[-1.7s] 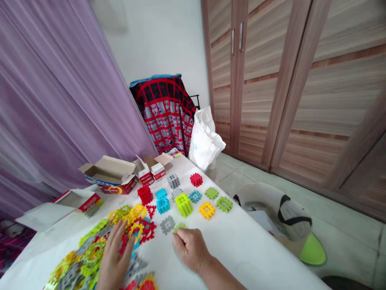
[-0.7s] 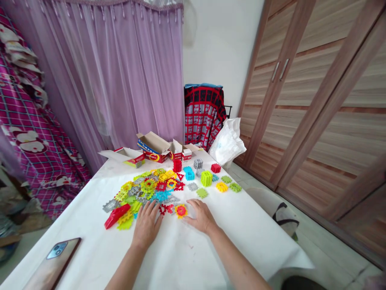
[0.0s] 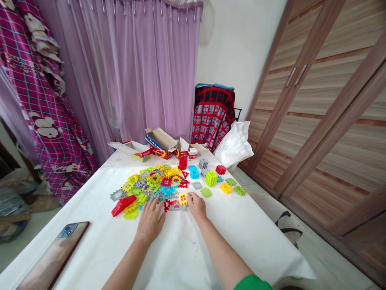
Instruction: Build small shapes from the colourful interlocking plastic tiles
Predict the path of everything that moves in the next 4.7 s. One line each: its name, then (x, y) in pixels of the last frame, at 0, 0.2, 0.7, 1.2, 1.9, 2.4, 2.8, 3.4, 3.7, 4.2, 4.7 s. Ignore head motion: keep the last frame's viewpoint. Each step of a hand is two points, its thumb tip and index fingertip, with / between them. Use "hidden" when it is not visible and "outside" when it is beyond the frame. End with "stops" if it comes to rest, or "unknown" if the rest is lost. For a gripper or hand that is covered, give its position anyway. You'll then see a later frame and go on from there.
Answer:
yellow square tile: (183, 198) (184, 199) (183, 197) (187, 196) (195, 198) (195, 203) (195, 202) (196, 203) (196, 203) (222, 188) (227, 187)
left hand: (164, 213)/(165, 203) (164, 214)/(167, 204) (173, 219)/(175, 208) (171, 218)/(173, 208) (169, 218)/(172, 210) stops
right hand: (188, 195)/(186, 196) (190, 192)/(189, 190) (182, 202)/(185, 194) (188, 202)/(188, 191) (195, 201)/(193, 198) (203, 208)/(195, 206) (199, 208)/(197, 205) (196, 209)/(198, 202) (198, 208)/(200, 199) (219, 195)/(229, 190) (228, 189)/(238, 184)

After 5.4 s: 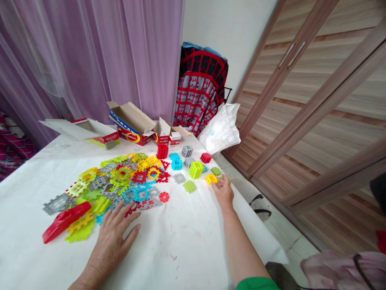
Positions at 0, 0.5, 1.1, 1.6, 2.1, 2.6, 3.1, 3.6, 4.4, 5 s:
translucent light blue tile: hidden hidden hidden hidden hidden hidden hidden (111, 208) (140, 206) (144, 206)
left hand: (136, 225)/(140, 214) (136, 225)/(140, 214) (136, 225)/(139, 215) (136, 226)/(139, 215) (135, 222)/(139, 213) (127, 217)/(134, 208) (131, 206)/(132, 200) (116, 202)/(116, 198) (134, 205)/(130, 204) (137, 205)/(138, 207)
right hand: (212, 182)/(221, 174) (212, 182)/(221, 174) (212, 183)/(219, 174) (213, 183)/(219, 175) (216, 183)/(214, 178) (187, 194)/(181, 192) (185, 196)/(178, 194) (185, 196)/(178, 194) (156, 209)/(158, 194) (153, 201)/(151, 198)

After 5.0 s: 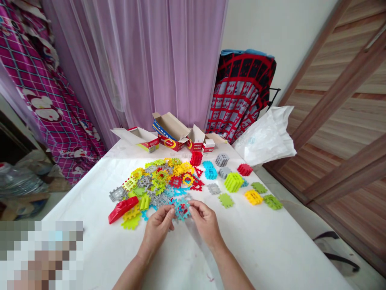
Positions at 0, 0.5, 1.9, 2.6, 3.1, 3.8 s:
translucent light blue tile: (182, 209) (185, 206) (183, 211) (189, 217) (196, 216) (231, 214)
left hand: (177, 207)/(175, 209) (182, 212)/(180, 219) (182, 213)/(180, 218) (189, 219)/(186, 221) (183, 214)/(182, 213) (181, 212)/(180, 212)
right hand: (189, 206)/(187, 203) (193, 205)/(191, 201) (187, 223)/(180, 202) (191, 228)/(185, 209) (197, 226)/(193, 208) (236, 222)/(229, 205)

